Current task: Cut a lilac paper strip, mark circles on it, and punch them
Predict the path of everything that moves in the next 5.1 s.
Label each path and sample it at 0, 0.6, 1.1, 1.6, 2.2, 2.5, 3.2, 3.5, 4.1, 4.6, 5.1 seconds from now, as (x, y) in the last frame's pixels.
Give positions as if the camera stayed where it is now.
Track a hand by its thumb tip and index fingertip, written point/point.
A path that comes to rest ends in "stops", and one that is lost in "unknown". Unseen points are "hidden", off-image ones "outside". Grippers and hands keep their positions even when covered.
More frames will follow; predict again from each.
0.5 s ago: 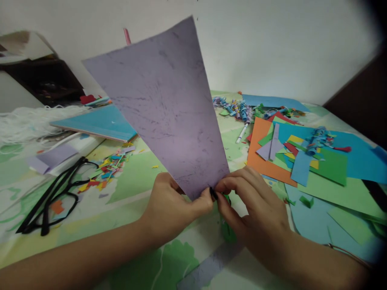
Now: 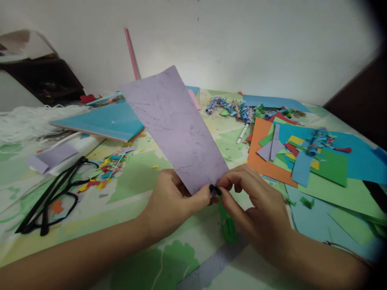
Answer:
wide lilac paper strip with circles: (178, 133) (186, 135) (188, 136) (210, 189) (246, 235) (244, 234) (240, 226) (239, 223) (244, 222) (232, 218) (230, 219)
green utility knife: (226, 217) (226, 217) (226, 217) (254, 184) (286, 144) (273, 145) (243, 155) (254, 157) (282, 186) (259, 204) (258, 205)
left hand: (214, 187)/(215, 190) (212, 193)/(213, 203) (210, 181)/(209, 189) (181, 151)/(185, 145) (202, 189)/(208, 187) (195, 204)/(207, 198) (222, 240)/(222, 214) (219, 214)/(201, 188) (207, 193)/(203, 191) (211, 187)/(201, 183) (211, 187)/(202, 183)
right hand: (222, 187)/(222, 195) (223, 188)/(222, 194) (253, 148)/(256, 146) (228, 187)/(214, 187) (254, 146)/(257, 140) (254, 142)/(258, 154) (224, 172)/(223, 165) (227, 175)/(236, 171) (238, 185)/(243, 174) (230, 192)/(239, 188) (226, 192)/(236, 196)

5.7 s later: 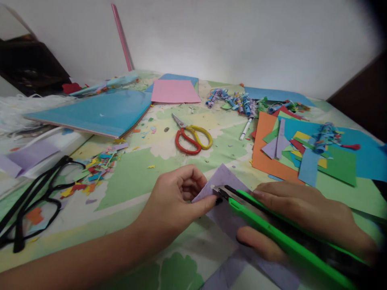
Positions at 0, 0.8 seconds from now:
wide lilac paper strip with circles: (234, 226) (248, 220)
green utility knife: (287, 234) (290, 209)
right hand: (246, 226)/(248, 204) (234, 178)/(238, 168)

